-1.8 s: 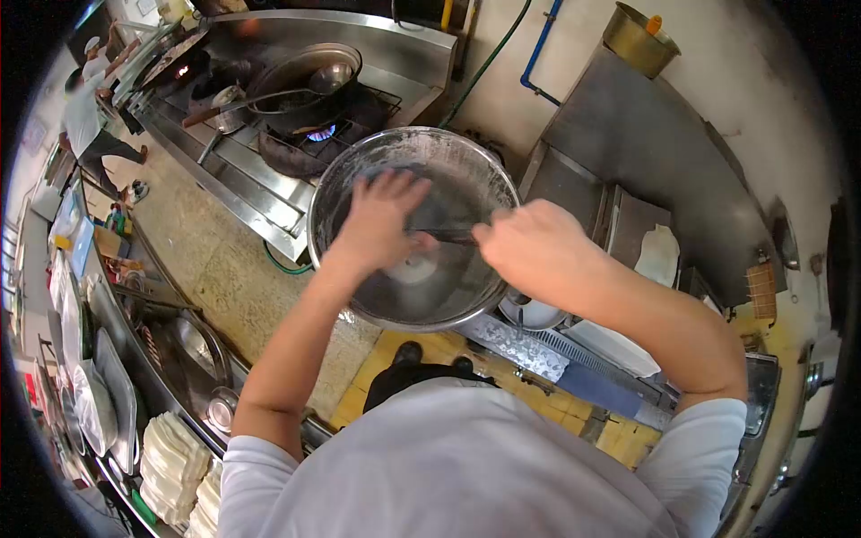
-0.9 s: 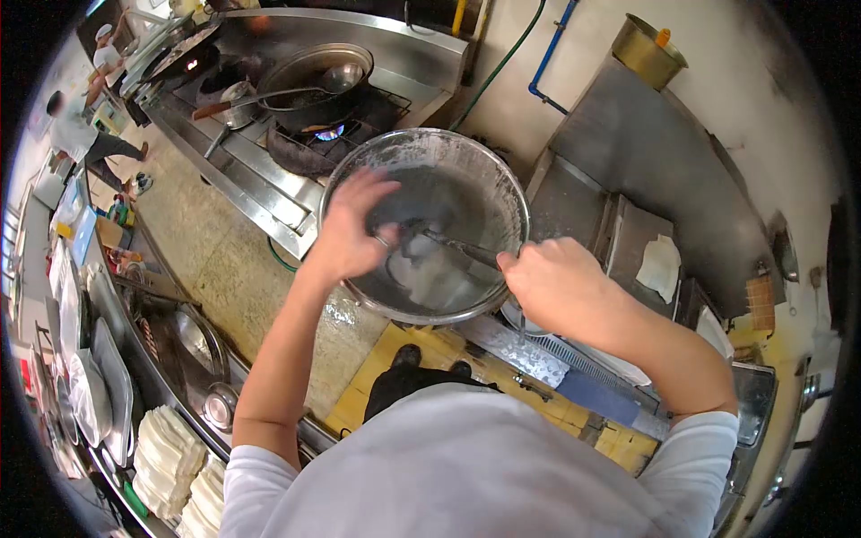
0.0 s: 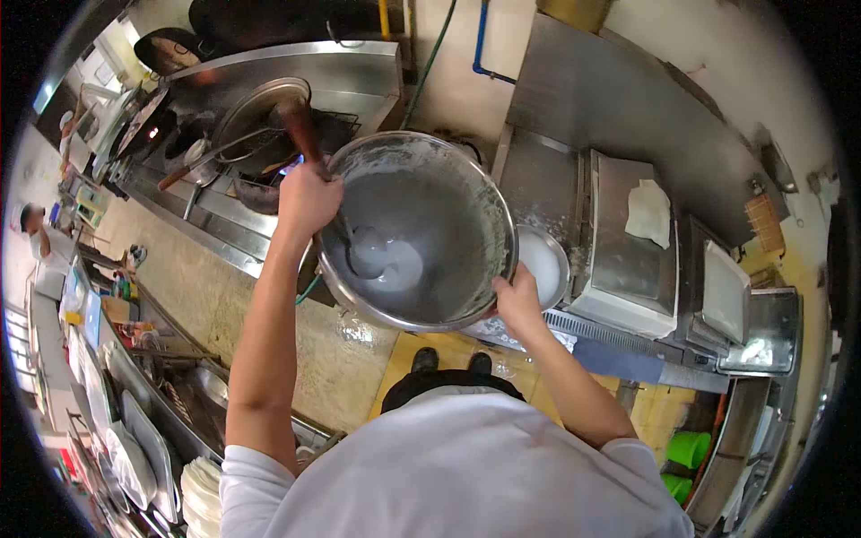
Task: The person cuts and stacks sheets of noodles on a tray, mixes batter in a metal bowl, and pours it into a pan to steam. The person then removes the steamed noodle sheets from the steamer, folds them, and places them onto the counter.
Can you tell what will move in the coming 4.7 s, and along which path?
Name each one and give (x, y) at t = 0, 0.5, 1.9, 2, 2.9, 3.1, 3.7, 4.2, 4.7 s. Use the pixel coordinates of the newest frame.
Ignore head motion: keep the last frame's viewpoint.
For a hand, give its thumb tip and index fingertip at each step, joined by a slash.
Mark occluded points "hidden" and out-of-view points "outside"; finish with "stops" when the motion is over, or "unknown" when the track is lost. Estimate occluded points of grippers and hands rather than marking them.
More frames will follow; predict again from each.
large steel pot: (416, 230) (458, 252) (505, 265) (507, 264) (526, 233) (542, 234) (558, 240) (540, 237) (471, 214)
wooden-handled ladle: (334, 204) (519, 140) (593, 170) (596, 171) (647, 208) (660, 226) (669, 250) (671, 237) (428, 169)
left hand: (335, 178)/(330, 170) (503, 161)/(487, 152) (575, 177)/(569, 167) (578, 180)/(572, 169) (637, 208)/(629, 201) (653, 225)/(647, 218) (663, 246)/(658, 239) (665, 237)/(659, 229) (418, 130)/(399, 118)
right hand: (494, 274)/(496, 261) (501, 332)/(493, 325) (534, 329)/(536, 328) (535, 328)/(537, 328) (526, 327)/(525, 327) (538, 325)/(539, 331) (551, 332)/(549, 340) (545, 329)/(542, 336) (546, 286)/(542, 269)

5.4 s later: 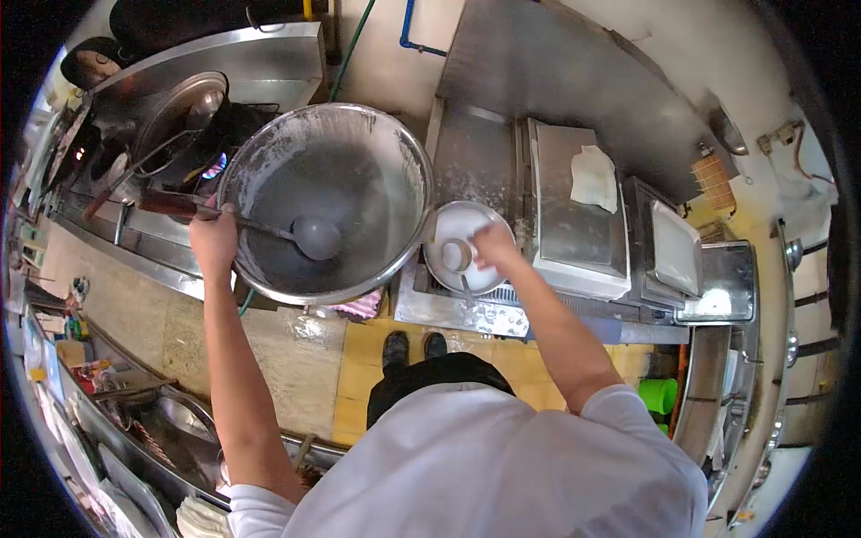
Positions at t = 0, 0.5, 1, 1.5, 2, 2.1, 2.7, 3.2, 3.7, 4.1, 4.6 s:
small steel bowl: (467, 247) (467, 247) (467, 247) (456, 248) (449, 252) (448, 252) (449, 257) (457, 253) stops
steel measuring cup: (456, 256) (456, 256) (469, 246) (536, 263) (576, 284) (576, 285) (567, 283) (564, 286) stops
left hand: (229, 205)/(219, 196) (221, 210)/(203, 216) (381, 328)/(381, 327) (453, 279)/(450, 282) (445, 278)/(440, 268) (440, 278)/(434, 270) (446, 274)/(437, 272) (455, 265)/(443, 258) (460, 258)/(449, 251) stops
right hand: (467, 239)/(471, 243) (461, 277)/(464, 281) (486, 273)/(483, 274) (560, 295)/(553, 297) (588, 316)/(581, 318) (587, 316)/(582, 318) (585, 313)/(578, 316) (580, 316)/(573, 319) stops

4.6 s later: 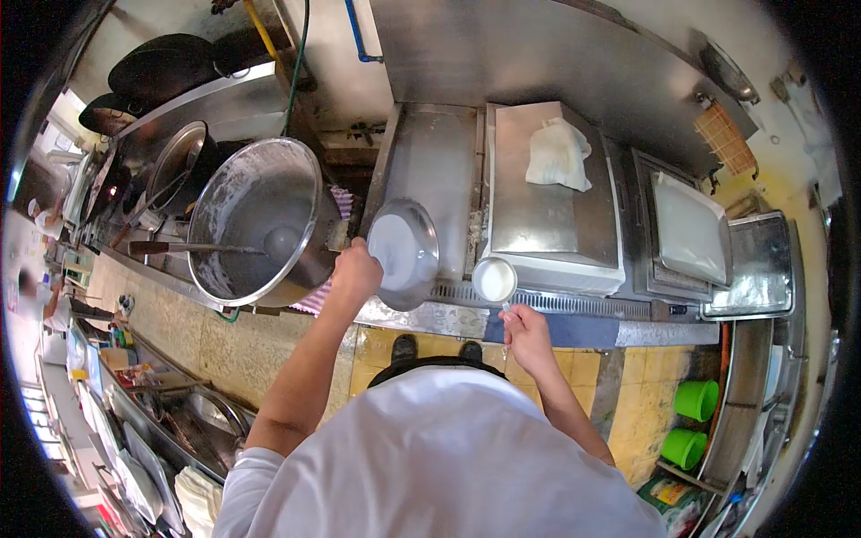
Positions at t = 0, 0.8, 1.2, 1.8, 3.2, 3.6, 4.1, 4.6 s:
small steel bowl: (402, 253) (416, 273) (426, 281) (422, 282) (403, 253) (405, 256) (399, 283) (396, 290)
steel measuring cup: (495, 280) (491, 236) (489, 199) (488, 200) (501, 261) (482, 254) (432, 267) (408, 272)
left hand: (369, 259)/(359, 251) (383, 313)/(377, 288) (391, 319)/(391, 299) (386, 318)/(391, 307) (372, 271)/(360, 253) (373, 281)/(375, 274) (381, 313)/(387, 307) (380, 323)/(383, 315)
right hand: (508, 314)/(502, 319) (503, 269)/(496, 275) (500, 234)/(493, 243) (498, 234)/(488, 240) (511, 291)/(504, 298) (492, 287)/(488, 294) (458, 299)/(457, 295) (441, 307)/(438, 294)

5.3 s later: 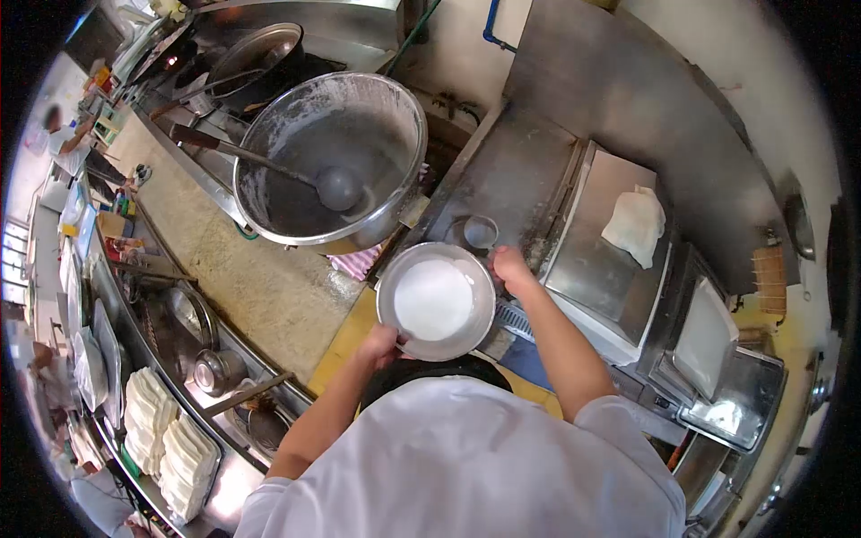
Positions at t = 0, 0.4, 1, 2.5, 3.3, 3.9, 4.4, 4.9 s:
small steel bowl: (435, 301) (428, 302) (422, 288) (481, 284) (469, 274) (466, 274) (473, 271) (475, 280)
left hand: (406, 330)/(409, 323) (400, 337)/(406, 329) (396, 327)/(402, 324) (442, 316)/(451, 307) (432, 307)/(437, 298) (429, 306)/(435, 297) (430, 307)/(437, 299) (435, 313)/(444, 301)
right hand: (490, 253)/(487, 256) (444, 310)/(451, 281) (419, 291)/(422, 274) (448, 273)/(451, 261) (478, 283)/(469, 262) (461, 289)/(464, 272) (481, 261)/(487, 252) (438, 292)/(438, 280)

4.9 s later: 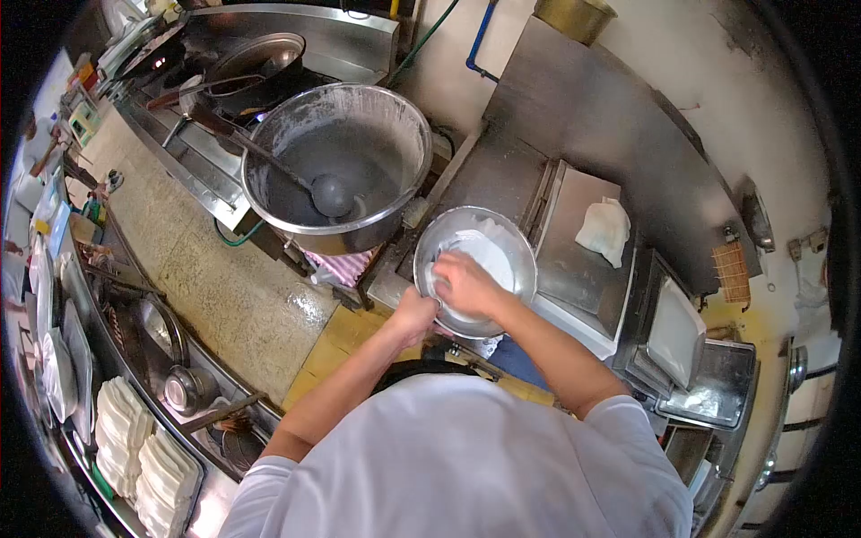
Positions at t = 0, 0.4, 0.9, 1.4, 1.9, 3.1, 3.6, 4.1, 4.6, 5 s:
right hand: (442, 284)/(441, 273) (490, 268)/(483, 263) (461, 247)/(461, 243) (435, 262)/(433, 254) (478, 270)/(476, 268) (472, 303)/(477, 295) (464, 280)/(463, 274) (480, 242)/(475, 234) (469, 304)/(474, 294) (491, 269)/(491, 262)

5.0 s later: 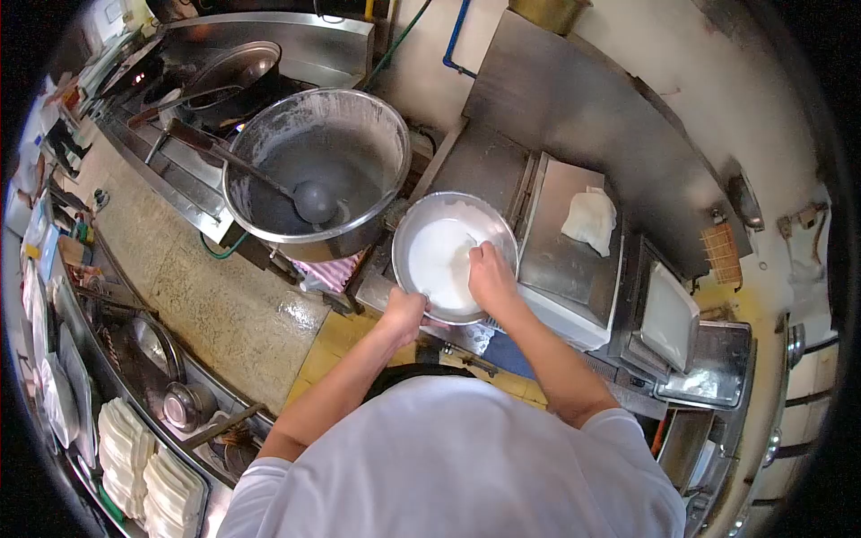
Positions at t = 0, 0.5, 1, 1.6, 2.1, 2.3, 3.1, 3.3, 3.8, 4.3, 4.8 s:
small steel bowl: (455, 258) (448, 276) (439, 288) (487, 308) (523, 330) (532, 343) (528, 339) (520, 332) (495, 313) (497, 309) (489, 310)
left hand: (426, 299)/(426, 287) (416, 311)/(419, 302) (402, 318)/(409, 310) (445, 335)/(448, 327) (488, 363)/(488, 347) (499, 377)/(499, 361) (491, 370)/(491, 357) (482, 363)/(483, 349) (454, 346)/(458, 334) (461, 343)/(463, 329) (454, 344)/(456, 321)
right hand: (476, 266)/(476, 259) (445, 291)/(434, 271) (443, 303)/(433, 282) (463, 327)/(451, 309) (541, 361)/(540, 358) (537, 375)/(536, 369) (507, 361)/(498, 337) (501, 349)/(487, 328) (507, 333)/(508, 317) (492, 346)/(492, 340) (516, 322)/(512, 313)

